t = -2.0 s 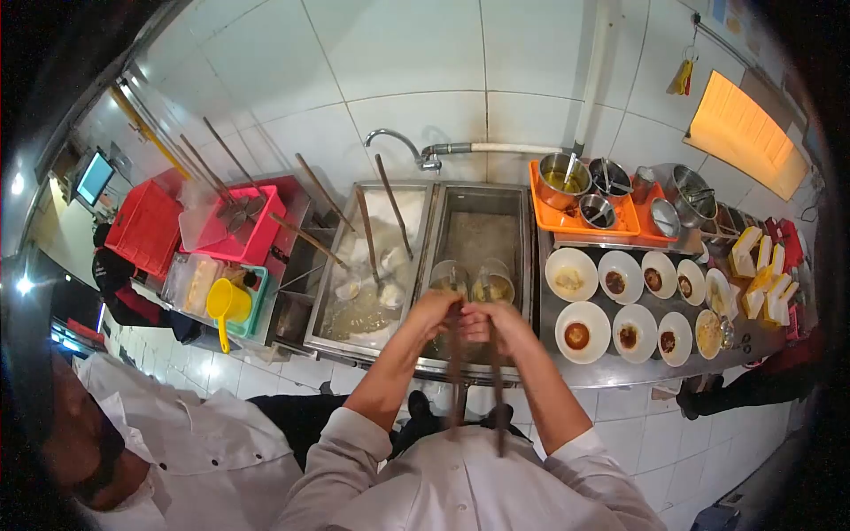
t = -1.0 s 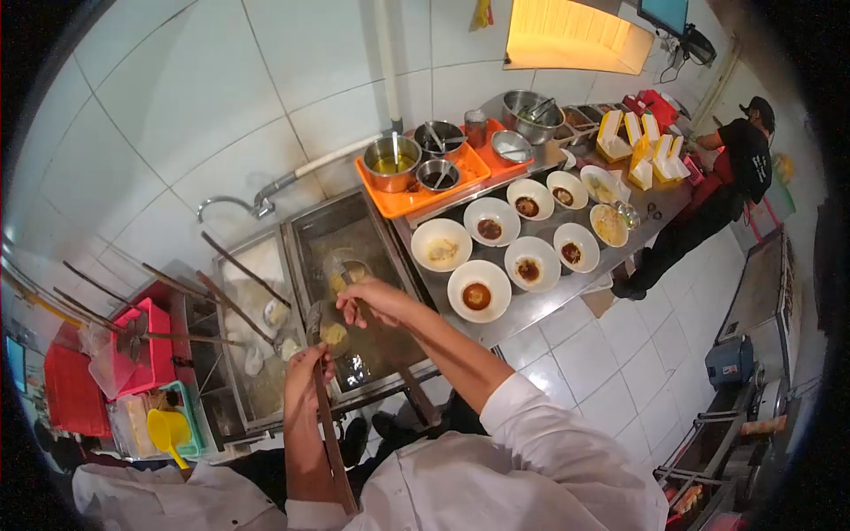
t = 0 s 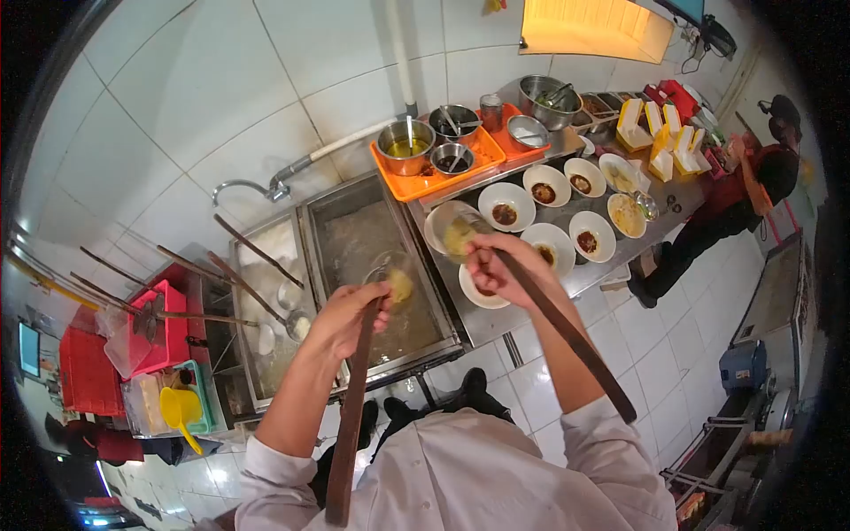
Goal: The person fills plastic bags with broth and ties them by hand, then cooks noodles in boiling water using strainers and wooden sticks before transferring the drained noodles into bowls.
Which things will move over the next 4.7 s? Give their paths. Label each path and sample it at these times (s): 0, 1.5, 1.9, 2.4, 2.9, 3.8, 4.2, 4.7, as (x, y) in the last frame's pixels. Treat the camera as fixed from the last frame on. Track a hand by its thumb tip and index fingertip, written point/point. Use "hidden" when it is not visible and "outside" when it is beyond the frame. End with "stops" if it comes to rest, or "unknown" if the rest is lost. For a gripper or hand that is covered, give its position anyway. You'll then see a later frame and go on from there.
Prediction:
metal noodle strainer with light wooden handle: (380, 295) (494, 254) (391, 254) (348, 253) (316, 185) (316, 210) (317, 221) (317, 221)
metal noodle strainer with dark wooden handle: (471, 243) (553, 226) (459, 212) (380, 231) (346, 161) (351, 196) (354, 212) (354, 212)
long thin stirring stick: hidden hidden hidden hidden hidden (214, 340) (227, 386) (354, 409)
left hand: (385, 282)/(388, 295) (481, 290)/(480, 306) (398, 301)/(392, 301) (337, 247)/(332, 244) (277, 169)/(296, 166) (200, 443)/(201, 443) (196, 311)/(187, 299) (237, 292)/(246, 286)
right hand: (480, 236)/(472, 252) (571, 263)/(565, 284) (505, 256)/(505, 275) (367, 241)/(361, 245) (327, 140)/(324, 158) (208, 355)/(211, 351) (228, 396)/(244, 405) (364, 416)/(365, 422)

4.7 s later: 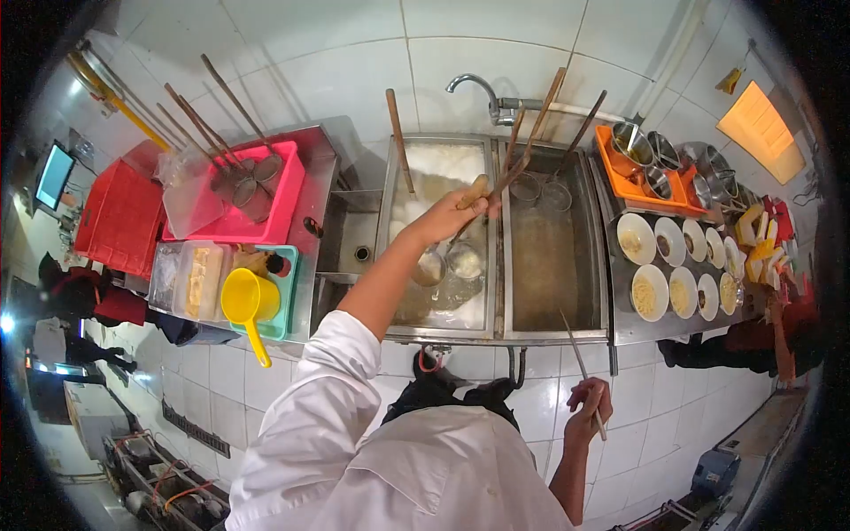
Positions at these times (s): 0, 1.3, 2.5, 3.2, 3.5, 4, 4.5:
pair of wooden-handled noodle strainers: (457, 239) (454, 267) (438, 266) (478, 273) (559, 267) (587, 280) (580, 266)
long thin stirring stick: (583, 373) (497, 296) (566, 363) (612, 364) (653, 357) (650, 336) (615, 291)
left hand: (487, 201)/(487, 197) (473, 253)/(453, 258) (500, 374)/(451, 336) (556, 343)/(509, 325) (676, 350)/(619, 324) (654, 292)/(632, 290) (642, 257)/(623, 263)
right hand: (605, 383)/(583, 388) (502, 291)/(488, 294) (587, 385)/(569, 382) (620, 377)/(610, 372) (664, 368)/(650, 363) (653, 343)/(644, 336) (622, 288)/(611, 290)

